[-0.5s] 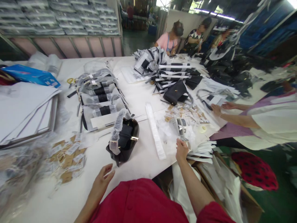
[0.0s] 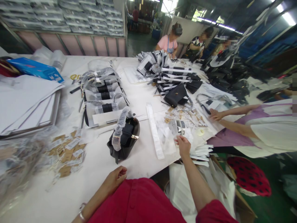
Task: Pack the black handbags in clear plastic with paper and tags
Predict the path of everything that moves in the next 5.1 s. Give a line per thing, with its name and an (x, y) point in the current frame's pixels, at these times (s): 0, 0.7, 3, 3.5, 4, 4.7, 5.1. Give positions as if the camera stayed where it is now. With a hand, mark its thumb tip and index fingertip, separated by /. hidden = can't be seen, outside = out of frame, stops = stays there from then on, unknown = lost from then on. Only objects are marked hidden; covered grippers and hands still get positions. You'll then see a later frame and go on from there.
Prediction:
small clear plastic sleeve: (176, 140) (147, 163) (141, 160) (146, 159) (142, 156) (119, 174) (99, 172)
left hand: (127, 175)/(127, 174) (149, 167)/(145, 164) (149, 157)/(144, 165) (153, 157)/(147, 165) (149, 154)/(146, 158) (121, 178)/(119, 180) (96, 177)/(96, 181)
right hand: (177, 135)/(178, 136) (149, 162)/(153, 163) (200, 134)/(202, 131) (196, 132)/(196, 130) (182, 144)/(182, 149) (120, 166)/(126, 171) (113, 170)/(118, 165)

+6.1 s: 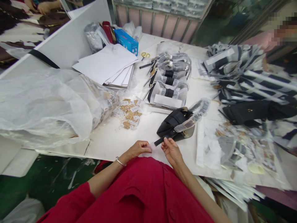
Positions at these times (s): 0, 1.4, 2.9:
small clear plastic sleeve: (153, 146) (167, 136) (172, 134)
left hand: (152, 152)/(150, 152) (169, 131)/(166, 134) (170, 137)/(171, 137)
right hand: (165, 139)/(168, 141) (174, 140)/(170, 141) (174, 132)/(171, 135)

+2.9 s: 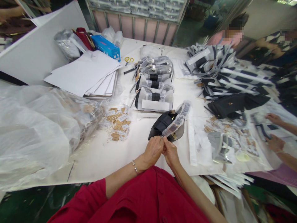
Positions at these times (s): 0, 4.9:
right hand: (163, 138)/(162, 141) (230, 152)/(230, 156)

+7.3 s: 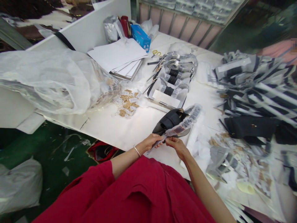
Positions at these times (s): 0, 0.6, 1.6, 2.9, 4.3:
black handbag with wrapped handle: (174, 123) (174, 123) (174, 123) (174, 125) (166, 130)
small clear plastic sleeve: (158, 142) (159, 145) (165, 139) (162, 143) hidden
left hand: (166, 137)/(163, 142) (167, 137)/(164, 143) (165, 141)/(164, 143) (164, 147)/(161, 149) (155, 140)/(151, 130)
right hand: (165, 140)/(166, 141) (164, 138)/(165, 140) (168, 137)/(166, 139) (167, 135)/(164, 138) (179, 140)/(180, 136)

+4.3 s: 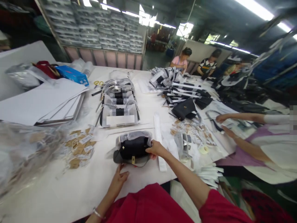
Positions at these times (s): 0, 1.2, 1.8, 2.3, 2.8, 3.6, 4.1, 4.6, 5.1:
small clear plastic sleeve: hidden hidden hidden (176, 152) (190, 150) (170, 154) (168, 160) (159, 179) (144, 199)
left hand: (126, 169)/(120, 160) (108, 175)/(108, 172) (124, 201)/(120, 197) (136, 198)/(132, 194) (159, 175)/(157, 171) (177, 147)/(173, 149) (168, 160)/(164, 160) (164, 181)/(157, 180) (146, 202)/(145, 210)
right hand: (146, 152)/(146, 147) (163, 171)/(163, 173) unknown

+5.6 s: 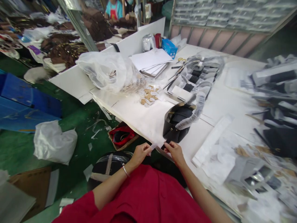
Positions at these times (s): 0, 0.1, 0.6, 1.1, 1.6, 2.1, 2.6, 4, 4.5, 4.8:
small clear plastic sleeve: (155, 146) (152, 147) (155, 151) (157, 151) (157, 151) (161, 149) (168, 140) (168, 146) (169, 143) (170, 135)
left hand: (153, 148)/(151, 152) (150, 149)/(149, 152) (154, 153)/(154, 155) (156, 153)/(155, 154) (159, 152)/(157, 150) (163, 150)/(159, 148) (170, 133)/(167, 136) (172, 130)/(172, 132) (171, 131)/(172, 133) (171, 133)/(172, 133)
right hand: (165, 142)/(167, 147) (165, 144)/(166, 146) (164, 144)/(165, 144) (165, 144)/(165, 145) (165, 144)/(166, 146) (166, 142)/(165, 142) (173, 143)/(171, 142) (173, 128)/(175, 133) (172, 126)/(174, 132) (173, 126)/(172, 131)

